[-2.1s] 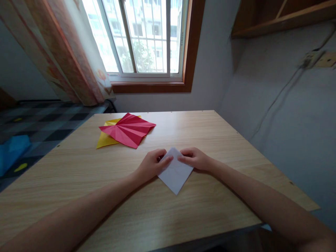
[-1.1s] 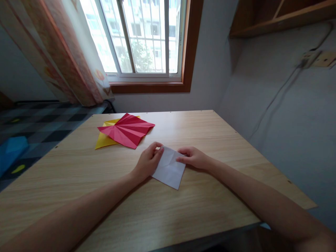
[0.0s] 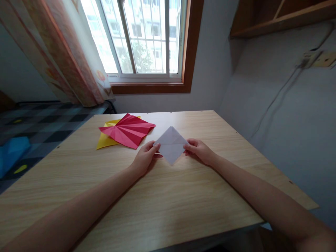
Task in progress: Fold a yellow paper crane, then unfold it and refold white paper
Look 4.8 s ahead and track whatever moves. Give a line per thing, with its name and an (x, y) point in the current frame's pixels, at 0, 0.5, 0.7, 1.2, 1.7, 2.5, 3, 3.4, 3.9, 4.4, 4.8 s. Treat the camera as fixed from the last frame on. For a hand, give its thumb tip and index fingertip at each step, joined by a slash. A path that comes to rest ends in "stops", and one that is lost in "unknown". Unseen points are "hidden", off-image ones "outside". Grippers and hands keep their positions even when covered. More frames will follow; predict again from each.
left hand: (163, 144)/(163, 145) (163, 145)/(164, 146) (169, 152)/(169, 149) (170, 155)/(170, 157) (170, 155)/(169, 156) (172, 159)/(171, 152) (172, 162)/(172, 151) (171, 157)/(171, 151) (165, 145)/(167, 147) (165, 147)/(168, 149) (165, 148)/(167, 147)
right hand: (183, 146)/(182, 147) (183, 146)/(183, 147) (184, 145)/(184, 147) (183, 146)/(183, 148) (182, 147)/(182, 148) (182, 146)/(183, 148) (183, 146)/(184, 148) (183, 146)/(184, 147) (181, 149)/(180, 144) (182, 146)/(180, 139) (181, 149)/(178, 138)

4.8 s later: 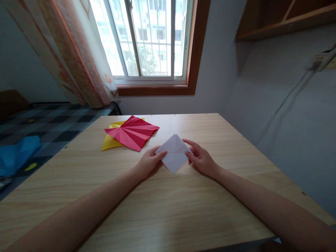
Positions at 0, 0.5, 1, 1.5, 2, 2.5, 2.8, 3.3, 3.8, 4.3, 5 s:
left hand: (169, 152)/(171, 151) (172, 159)/(173, 152) (170, 157)/(170, 146) (167, 156)/(169, 143) (159, 152)/(166, 148) (164, 160)/(176, 151) (169, 164)/(175, 163) (169, 170)/(175, 164) (171, 173)/(177, 168) (176, 176)/(179, 164) (174, 175)/(176, 160)
right hand: (185, 153)/(182, 141) (186, 155)/(181, 140) (188, 153)/(182, 143) (190, 154)/(181, 155) (190, 155)/(182, 158) (190, 156)/(182, 158) (190, 157)/(181, 158) (190, 157)/(182, 159) (188, 161)/(182, 161) (187, 167)/(176, 166) (181, 171)/(175, 159)

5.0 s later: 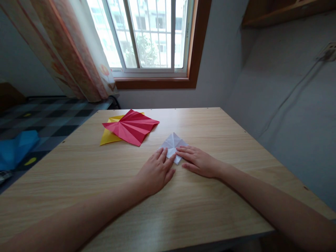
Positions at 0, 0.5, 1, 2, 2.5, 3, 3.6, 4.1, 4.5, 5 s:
white folded origami paper: (174, 148) (174, 147) (174, 146) (174, 145) (179, 150) (179, 152) (179, 152) (176, 150) (174, 149) (174, 149)
left hand: (175, 170)/(176, 155) (174, 170)/(175, 154) (174, 170)/(177, 155) (174, 170)/(179, 159) (174, 172)/(180, 168) (175, 175)/(182, 170) (175, 175)/(182, 169) (175, 172)/(181, 166) (173, 170)/(180, 163) (174, 170)/(180, 162)
right hand: (181, 166)/(175, 154) (186, 160)/(175, 153) (188, 157)/(178, 152) (191, 152)/(183, 139) (189, 151)/(184, 137) (188, 151)/(185, 140) (191, 151)/(183, 144) (189, 152)/(183, 151) (187, 157)/(183, 158) (187, 159)/(182, 161)

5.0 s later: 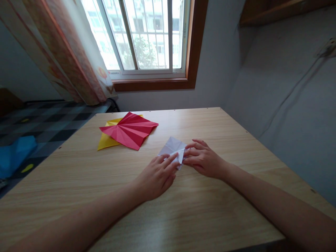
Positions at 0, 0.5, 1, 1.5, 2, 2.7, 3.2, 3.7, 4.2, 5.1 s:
right hand: (187, 163)/(182, 165) (192, 157)/(190, 163) (189, 160)/(180, 156) (190, 161)/(181, 159) (191, 160)/(182, 161) (189, 161)/(182, 161) (189, 164)/(178, 161) (189, 165)/(177, 161) (191, 157)/(184, 159) (196, 158)/(192, 163)

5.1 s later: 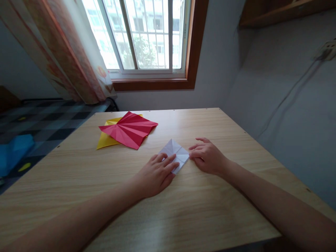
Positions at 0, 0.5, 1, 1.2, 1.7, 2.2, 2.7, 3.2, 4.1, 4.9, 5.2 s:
white folded origami paper: (174, 155) (174, 154) (175, 154) (175, 154) (176, 153) (171, 153) (176, 148) (175, 147) (179, 153) stops
left hand: (174, 175)/(179, 166) (175, 176)/(179, 169) (175, 177)/(179, 171) (174, 177)/(179, 170) (175, 174)/(177, 162) (170, 166)/(172, 163) (166, 158)/(170, 156) (163, 151)/(163, 151) (171, 163)/(171, 164) (173, 175)/(183, 166) (173, 175)/(183, 166)
right hand: (195, 157)/(191, 162) (195, 157)/(192, 163) (190, 153)/(186, 150) (188, 153)/(187, 153) (186, 157)/(191, 164) (184, 160)/(183, 166) (186, 155)/(187, 160) (186, 154)/(185, 144) (187, 150)/(188, 150) (189, 151)/(184, 141) (188, 150)/(183, 142)

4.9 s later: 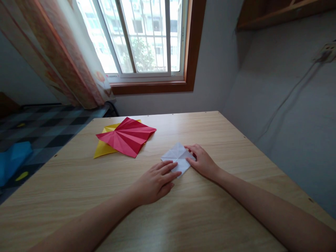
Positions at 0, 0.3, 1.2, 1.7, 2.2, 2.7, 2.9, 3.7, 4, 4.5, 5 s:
left hand: (172, 184)/(182, 174) (172, 185)/(182, 174) (172, 184)/(182, 174) (173, 182)/(182, 175) (176, 177)/(182, 172) (176, 179)/(185, 172) (175, 176)/(180, 175) (175, 181)/(179, 166) (175, 181)/(179, 167) stops
right hand: (188, 158)/(183, 148) (187, 157)/(182, 148) (189, 157)/(183, 148) (190, 158)/(186, 155) (189, 160)/(184, 161) (187, 163)/(178, 158) (187, 163)/(178, 159) (188, 165)/(178, 159) (188, 168)/(180, 160) (189, 169)/(182, 161) (193, 165)/(188, 164)

